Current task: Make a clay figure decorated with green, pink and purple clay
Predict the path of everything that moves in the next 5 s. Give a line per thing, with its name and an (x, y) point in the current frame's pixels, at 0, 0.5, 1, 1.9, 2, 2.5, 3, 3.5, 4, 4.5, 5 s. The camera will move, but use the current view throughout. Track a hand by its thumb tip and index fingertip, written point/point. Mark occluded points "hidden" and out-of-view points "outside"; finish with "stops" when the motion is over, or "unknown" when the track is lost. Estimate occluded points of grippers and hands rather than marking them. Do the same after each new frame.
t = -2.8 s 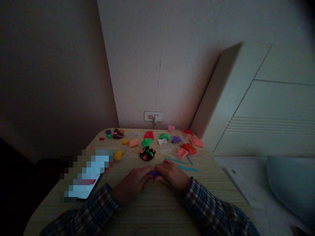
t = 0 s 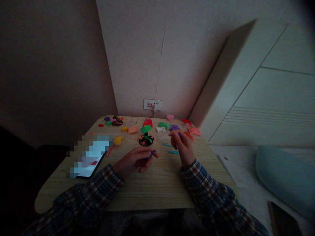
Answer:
purple clay piece: (178, 136) (173, 138) (169, 141) (175, 138) (174, 139) (173, 138) hidden hidden hidden hidden hidden
purple clay piece: (152, 153) (143, 155) (144, 148) (129, 137) (131, 138) (135, 144) hidden hidden hidden hidden hidden
left hand: (153, 152)/(157, 157) (149, 144)/(144, 157) (149, 152)/(153, 143) (135, 140)/(137, 133) (136, 140)/(137, 134) (137, 138)/(138, 145) (144, 146)/(147, 150) (146, 162)/(151, 155) (140, 214)/(148, 177) (139, 222)/(147, 183) (148, 196)/(154, 167)
right hand: (174, 133)/(170, 137) (165, 138)/(162, 145) (170, 136)/(165, 143) (175, 132)/(169, 135) (176, 131)/(169, 139) (173, 132)/(170, 144) (170, 136)/(165, 139) (158, 163)/(154, 151) (166, 197)/(159, 169) (166, 201)/(159, 171) (162, 183)/(158, 159)

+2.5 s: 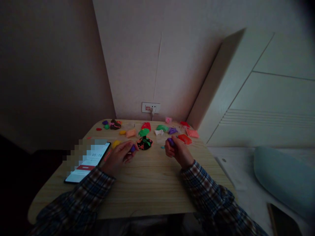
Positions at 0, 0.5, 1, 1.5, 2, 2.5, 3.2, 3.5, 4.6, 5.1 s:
purple clay piece: (171, 142) hidden hidden hidden hidden hidden (161, 158) (160, 159) hidden hidden
purple clay piece: (133, 149) hidden hidden hidden hidden hidden (135, 186) (138, 178) hidden hidden
left hand: (135, 143)/(136, 149) (142, 151)/(145, 154) (144, 167)/(149, 159) (139, 221)/(147, 182) (137, 229)/(146, 188) (147, 202)/(152, 171) (139, 187)/(143, 178) (141, 178)/(143, 175) (153, 198)/(152, 169) (153, 193)/(153, 166)
right hand: (170, 135)/(168, 148) (167, 140)/(162, 143) (156, 167)/(152, 155) (165, 202)/(158, 173) (165, 207)/(158, 176) (161, 187)/(157, 163) (161, 161)/(156, 156) (159, 162)/(154, 157) (160, 174)/(157, 156) (160, 178)/(157, 159)

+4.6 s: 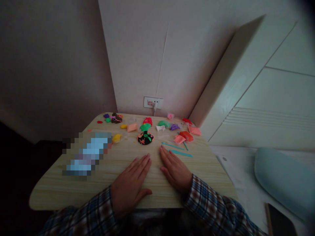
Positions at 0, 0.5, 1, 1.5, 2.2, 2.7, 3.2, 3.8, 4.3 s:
purple clay piece: hidden hidden (150, 157) (147, 157) (148, 154) (152, 153) (146, 153) (146, 149) (148, 154)
left hand: (152, 192)/(153, 163) (152, 187)/(153, 160) (155, 192)/(155, 162) (155, 186)/(153, 157) (156, 184)/(153, 155) (153, 176)/(155, 155) (151, 176)/(150, 153) (147, 171)/(146, 149) (147, 169)/(154, 158)
right hand: (160, 168)/(158, 151) (160, 172)/(158, 154) (161, 172)/(157, 154) (163, 171)/(159, 153) (163, 170)/(158, 153) (163, 169)/(160, 151) (162, 169)/(158, 151) (166, 162)/(165, 146) (160, 161)/(155, 148)

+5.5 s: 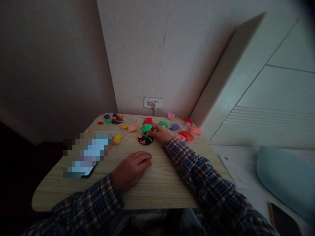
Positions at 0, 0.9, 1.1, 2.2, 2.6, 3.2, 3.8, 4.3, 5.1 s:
purple clay piece: (147, 160) (145, 159) (145, 158) hidden hidden (144, 157) hidden hidden (141, 153)
left hand: (145, 167)/(151, 166) (145, 166)/(151, 165) (144, 165)/(151, 165) (144, 164)/(149, 163) (142, 162)/(147, 161) (142, 163)/(148, 163) (146, 164)/(149, 163) (142, 162)/(147, 160) (143, 179)/(145, 157)
right hand: (146, 134)/(145, 132) (151, 141)/(149, 134) (150, 138)/(150, 132) (154, 139)/(153, 132) (149, 141)/(147, 133) (148, 139)/(142, 137) (146, 135)/(142, 131) (153, 135)/(151, 130) (162, 162)/(158, 147)

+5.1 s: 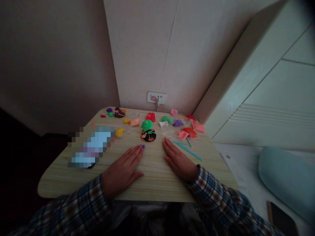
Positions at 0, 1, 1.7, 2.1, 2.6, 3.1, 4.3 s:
purple clay piece: (143, 147) (147, 149) (149, 149) (149, 150) (150, 148) (151, 146) (147, 147)
left hand: (145, 172)/(148, 152) (146, 168)/(151, 152) (145, 165)/(152, 152) (144, 164)/(152, 154) (153, 168)/(153, 154) (152, 169)/(152, 153) (147, 163)/(151, 154)
right hand: (164, 158)/(160, 143) (164, 152)/(159, 141) (149, 130)/(147, 127) (151, 130)/(149, 127) (162, 155)/(159, 141) (159, 160)/(155, 145) (150, 133)/(149, 127)

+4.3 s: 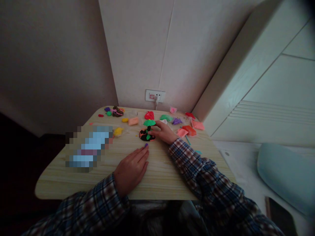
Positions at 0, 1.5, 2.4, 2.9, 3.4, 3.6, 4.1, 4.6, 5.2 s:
purple clay piece: hidden hidden hidden (153, 152) (154, 152) (153, 154) (158, 158) (156, 161) (156, 164)
purple clay piece: (146, 146) (147, 147) (142, 146) (146, 148) (138, 148) (139, 148) (139, 147) (139, 147) hidden
teal plastic clay knife: (198, 152) (198, 152) (198, 152) (198, 152) (198, 152) (198, 152) (198, 152) (183, 149) (172, 155)
left hand: (147, 162)/(151, 153) (146, 170)/(148, 152) (145, 172)/(145, 150) (141, 153)/(147, 147) (135, 151)/(140, 146) (136, 152)/(141, 147) (153, 166)/(156, 156) (153, 161)/(158, 158) (151, 158)/(155, 156)
right hand: (149, 131)/(148, 125) (158, 164)/(156, 148) unknown

